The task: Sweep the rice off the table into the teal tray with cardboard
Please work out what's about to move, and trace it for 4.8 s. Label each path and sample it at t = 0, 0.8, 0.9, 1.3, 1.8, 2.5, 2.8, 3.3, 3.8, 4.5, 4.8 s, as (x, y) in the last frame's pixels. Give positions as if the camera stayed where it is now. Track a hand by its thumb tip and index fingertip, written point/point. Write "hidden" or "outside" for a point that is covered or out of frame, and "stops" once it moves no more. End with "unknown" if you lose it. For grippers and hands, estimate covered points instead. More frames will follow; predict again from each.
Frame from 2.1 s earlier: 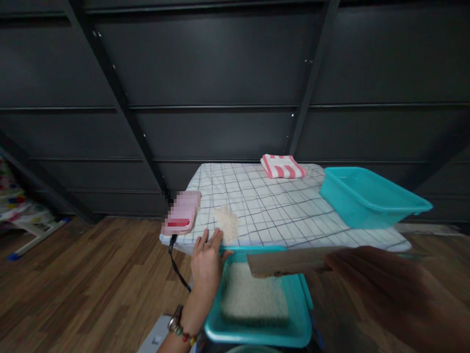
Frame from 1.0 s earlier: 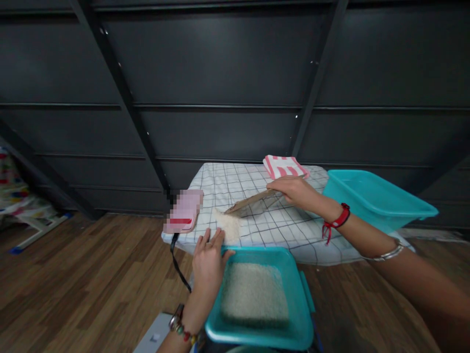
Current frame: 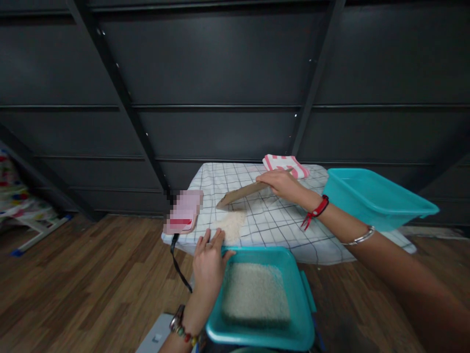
brown cardboard sheet: (253, 188) (290, 233) (294, 237) (316, 221) (296, 209) (274, 196) (260, 203) stops
small pile of white rice: (233, 227) (234, 244) (230, 238) (226, 231) stops
left hand: (226, 251)/(223, 233) (219, 250)/(223, 233) (219, 250)/(223, 233) (225, 250)/(222, 233) (225, 249)/(222, 233) (225, 250)/(222, 233) (224, 250)/(223, 234) (221, 255)/(219, 250) (231, 262)/(231, 264) (238, 267)/(242, 261) (232, 260)/(234, 251)
right hand: (270, 183)/(254, 183) (318, 228)/(299, 240) (318, 233)/(306, 248) (343, 225)/(317, 227) unknown

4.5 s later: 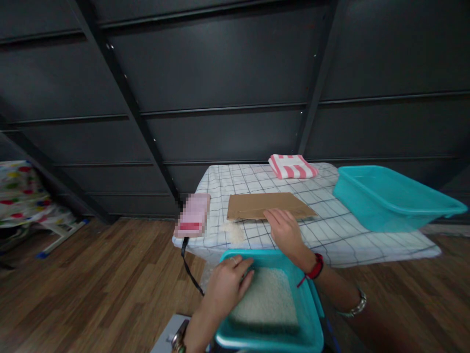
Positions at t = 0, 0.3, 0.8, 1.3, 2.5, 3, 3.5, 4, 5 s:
brown cardboard sheet: (267, 204) (267, 204) (267, 205) (266, 204) (267, 205) (266, 205) (262, 203) (260, 202) (254, 205)
left hand: (248, 270)/(252, 264) (242, 263)/(244, 254) (242, 267)/(247, 257) (243, 263)/(249, 253) (238, 256)/(244, 253) (230, 257)/(232, 249) (217, 256)/(215, 249) (218, 248)/(223, 244) (220, 253)/(223, 239)
right hand: (274, 218)/(261, 214) (274, 219)/(260, 214) (273, 218)/(261, 214) (274, 218)/(262, 214) (274, 220)/(260, 215) (273, 219)/(261, 215) (267, 217)/(255, 213) (271, 210)/(255, 206) (258, 218)/(249, 216)

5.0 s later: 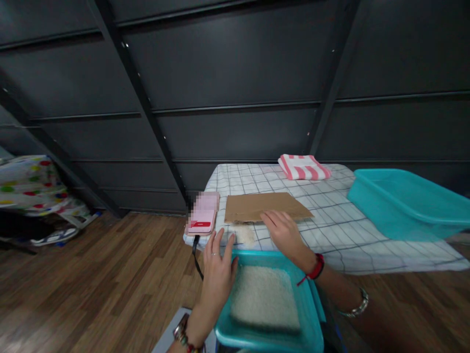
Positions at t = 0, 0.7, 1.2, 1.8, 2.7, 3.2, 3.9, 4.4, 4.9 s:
brown cardboard sheet: (264, 206) (265, 205) (270, 201) (267, 200) (266, 207) (264, 202) (264, 206) (288, 201) (300, 234)
small pile of white rice: (245, 234) (245, 234) (245, 234) (245, 234) (244, 235) (246, 236) (247, 237) (251, 235) (252, 250)
right hand: (268, 219)/(259, 217) (270, 219)/(259, 216) (278, 208)/(264, 204) (282, 199)/(262, 198) (289, 197)/(272, 202) (286, 196)/(268, 199) (286, 194)/(271, 200) (309, 199)/(286, 197) (326, 230)/(305, 238)

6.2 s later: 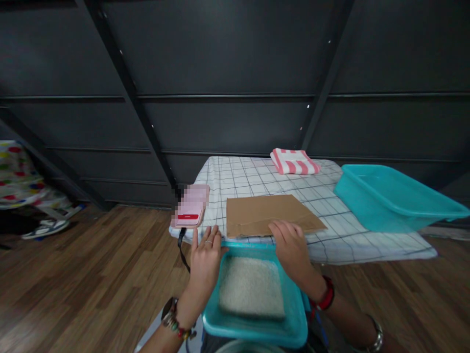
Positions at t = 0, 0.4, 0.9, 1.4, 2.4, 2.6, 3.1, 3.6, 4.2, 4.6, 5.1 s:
brown cardboard sheet: (270, 214) (275, 211) (312, 231) (310, 234) (306, 243) (275, 220) (282, 223) (296, 217) (284, 202) stops
left hand: (220, 241)/(221, 235) (220, 241)/(222, 234) (216, 241)/(222, 233) (217, 240)/(221, 232) (215, 241)/(221, 233) (219, 241)/(221, 233) (218, 241)/(222, 233) (220, 241)/(223, 233) (220, 244)/(219, 232) (223, 250)/(228, 247) (233, 256)/(241, 249)
right hand: (279, 234)/(266, 227) (295, 225)/(275, 216) (340, 236)/(311, 234) unknown

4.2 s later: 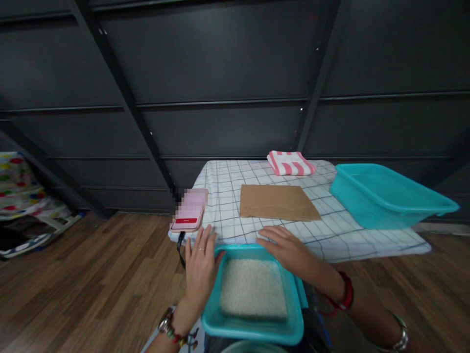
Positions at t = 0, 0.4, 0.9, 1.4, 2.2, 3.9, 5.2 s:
teal tray of white rice: (253, 292) (255, 293) (255, 293) (255, 293) (255, 293) (270, 183) (271, 275)
left hand: (218, 246)/(218, 235) (222, 253)/(226, 250) (232, 258)/(239, 251) (239, 264)/(244, 257) (243, 268)/(248, 262) (240, 170)/(240, 171) (212, 256)/(228, 220)
right hand: (266, 245)/(255, 243) (271, 247)/(265, 248) (270, 250)/(259, 252) (269, 250)/(261, 250) (268, 251)/(261, 250) (280, 160)/(273, 157) (307, 241)/(278, 218)

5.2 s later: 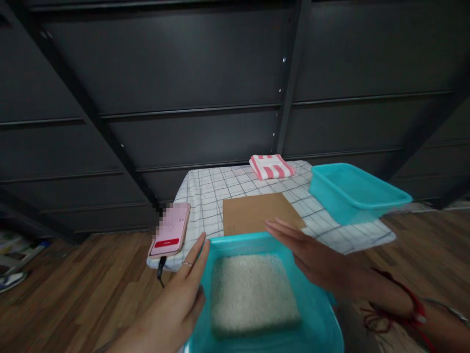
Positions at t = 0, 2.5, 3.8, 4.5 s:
teal tray of white rice: (258, 294) (260, 202) (313, 158) (306, 167)
left hand: (196, 283)/(209, 242) (231, 193)/(234, 178) (312, 142)/(315, 139) (305, 155)/(305, 150)
right hand: (292, 249)/(262, 230) (268, 179)/(254, 178) (332, 153)/(319, 143) (312, 165)/(311, 155)

